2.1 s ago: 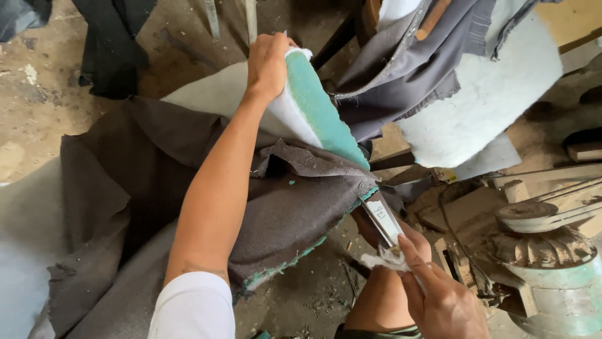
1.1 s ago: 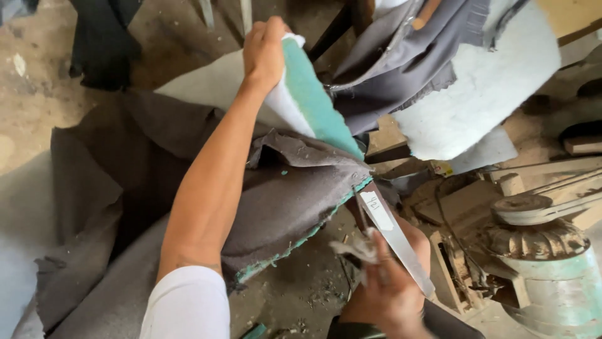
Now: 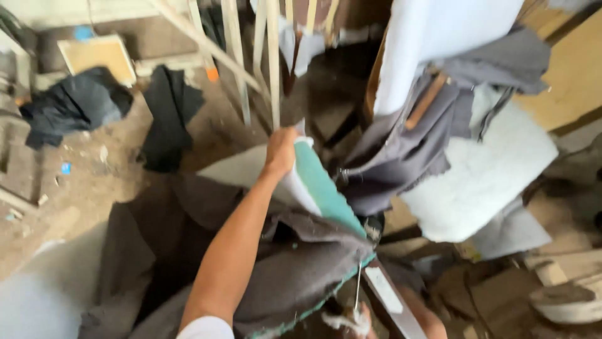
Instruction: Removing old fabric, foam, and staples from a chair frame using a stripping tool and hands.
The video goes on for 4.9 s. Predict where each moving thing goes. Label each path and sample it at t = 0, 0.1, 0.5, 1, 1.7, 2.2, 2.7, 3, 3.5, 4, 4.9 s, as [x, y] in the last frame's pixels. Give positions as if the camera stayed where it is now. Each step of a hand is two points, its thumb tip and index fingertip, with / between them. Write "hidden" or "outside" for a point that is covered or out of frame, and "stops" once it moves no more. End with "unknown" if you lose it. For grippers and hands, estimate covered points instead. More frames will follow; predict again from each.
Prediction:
stripping tool with cloth-wrapped handle: [349, 309] [348, 307] [331, 313] outside outside outside [355, 321] outside [392, 336] [395, 326] [398, 319]
wooden chair with gray fabric and green foam: [254, 268] [256, 264] [251, 278] [253, 275] [250, 279] [248, 282] [247, 284] [249, 282] [250, 280] stops
left hand: [294, 134]/[298, 146] [297, 136]/[302, 150] [296, 142]/[301, 149] [295, 144]/[303, 154] [294, 140]/[292, 159] [292, 138]/[302, 146] [287, 137]/[298, 147] [285, 130]/[298, 154] [287, 128]/[291, 153] [290, 137]/[290, 156] [291, 138]/[287, 153]

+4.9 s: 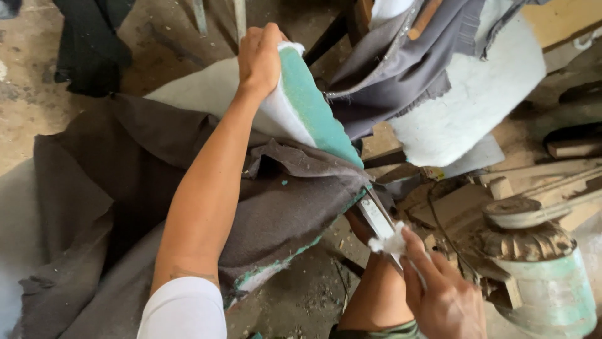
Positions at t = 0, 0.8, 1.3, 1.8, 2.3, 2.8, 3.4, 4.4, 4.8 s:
stripping tool with cloth-wrapped handle: [398, 239] [382, 250] [383, 241] [355, 220] [387, 252] [371, 252] [308, 282] [305, 290] [300, 287]
wooden chair with gray fabric and green foam: [235, 207] [236, 206] [239, 203] [236, 204] [235, 207] [235, 205] [278, 248] [265, 260] [261, 270]
left hand: [275, 33]/[269, 56] [271, 30]/[287, 55] [274, 28]/[275, 51] [277, 30]/[290, 46] [276, 31]/[262, 50] [274, 33]/[260, 54] [382, 201]/[380, 215] [376, 194]/[367, 188] [360, 191]/[352, 182]
right hand: [404, 263]/[405, 231] [384, 272]/[394, 239] [381, 266]/[389, 232] [349, 239]/[364, 217] [389, 276]/[402, 249] [372, 274]/[387, 248] [315, 299]/[313, 272] [317, 301]/[305, 278] [309, 301]/[303, 275]

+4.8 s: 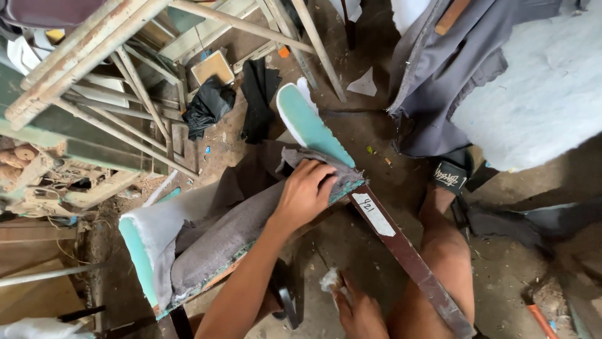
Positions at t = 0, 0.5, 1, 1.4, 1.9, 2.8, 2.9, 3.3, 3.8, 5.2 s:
stripping tool with cloth-wrapped handle: [332, 280] [331, 280] [331, 281] [365, 243] [371, 229] [369, 231] [368, 237] [347, 231] [353, 240] [364, 242]
wooden chair with gray fabric and green foam: [235, 215] [231, 214] [228, 217] [226, 218] [242, 216] [261, 203] [261, 203] [259, 201] [258, 199] [264, 198]
left hand: [333, 178]/[334, 173] [344, 189]/[335, 189] [341, 186]/[337, 190] [297, 145]/[296, 134] [286, 80]/[304, 85] [290, 79]/[290, 93] [290, 80]/[290, 94] [289, 80]/[284, 92] stops
right hand: [336, 293]/[341, 272] [335, 292]/[339, 272] [337, 296]/[338, 274] [370, 262]/[383, 232] [382, 251]/[378, 220] [370, 251]/[380, 225] [361, 248]/[380, 236] [345, 249]/[354, 221] [362, 244]/[337, 254] [364, 248]/[372, 246]

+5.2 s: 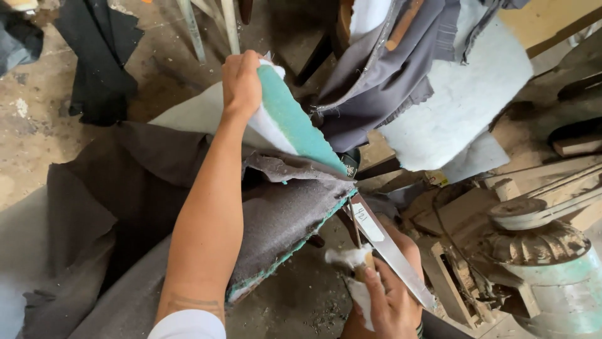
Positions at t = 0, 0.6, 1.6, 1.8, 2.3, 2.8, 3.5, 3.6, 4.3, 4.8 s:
stripping tool with cloth-wrapped handle: [358, 259] [357, 250] [373, 252] [381, 242] [388, 234] [393, 230] [394, 229] [393, 229] stops
wooden chair with gray fabric and green foam: [212, 226] [208, 225] [203, 229] [204, 229] [212, 226] [205, 232] [204, 232] [202, 232] [200, 233] [197, 236]
left hand: [253, 58]/[242, 74] [252, 56]/[241, 72] [250, 56]/[240, 74] [250, 58]/[240, 75] [249, 56]/[253, 76] [249, 55]/[267, 77] stops
right hand: [371, 267]/[360, 260] [362, 257]/[360, 265] [363, 268]/[374, 246] [390, 263]/[392, 239] [397, 253]/[396, 219] [400, 246]/[399, 214] [402, 241]/[401, 213] [401, 241]/[399, 213] [397, 236]/[398, 210] [398, 243]/[396, 210]

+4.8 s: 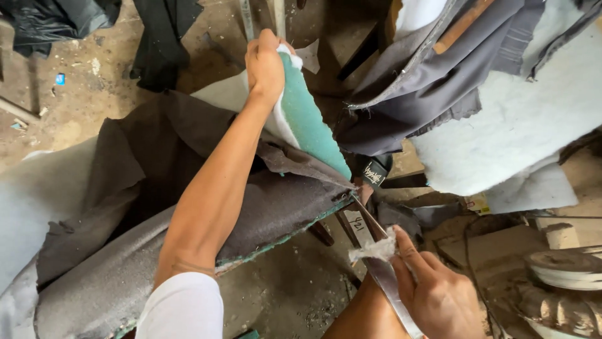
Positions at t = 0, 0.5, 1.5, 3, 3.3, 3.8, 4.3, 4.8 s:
stripping tool with cloth-wrapped handle: [389, 242] [392, 238] [397, 230] [435, 284] [414, 319] [395, 311] [370, 306] [370, 292]
wooden chair with gray fabric and green foam: [193, 207] [189, 203] [190, 207] [162, 233] [178, 224] [169, 239] [153, 244] [169, 242]
left hand: [271, 38]/[290, 64] [271, 35]/[295, 57] [270, 33]/[294, 58] [325, 225]/[318, 213] [326, 207]/[327, 212] [316, 212]/[309, 220] [301, 236]/[295, 234] [303, 214]/[299, 220]
right hand: [392, 263]/[398, 228] [397, 248]/[398, 224] [404, 243]/[400, 217] [456, 314]/[453, 290] outside/[425, 319] [401, 337]/[411, 308] [378, 330]/[374, 307] [370, 320]/[377, 283]

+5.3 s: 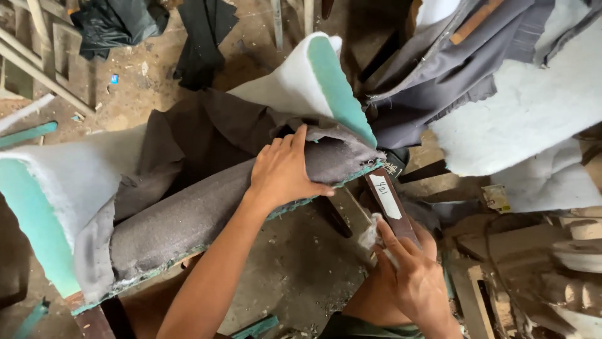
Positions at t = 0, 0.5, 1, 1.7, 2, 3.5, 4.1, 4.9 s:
stripping tool with cloth-wrapped handle: [374, 229] [383, 224] [387, 221] [387, 216] [384, 219] [360, 215] [377, 228] [350, 247]
wooden chair with gray fabric and green foam: [212, 184] [211, 183] [206, 188] [203, 186] [201, 189] [200, 189] [202, 192] [212, 189]
left hand: [337, 188]/[302, 124] [325, 195]/[287, 127] [332, 195]/[291, 153] [332, 180]/[293, 163] [309, 156]/[297, 179] [293, 156]/[288, 183] [330, 198]/[314, 159] [293, 189]/[294, 195]
right hand: [379, 253]/[381, 220] [390, 246]/[391, 212] [396, 241]/[393, 206] [396, 236]/[390, 198] [389, 237]/[398, 220] [363, 234]/[374, 218] [376, 247]/[389, 227] [354, 257]/[342, 255]

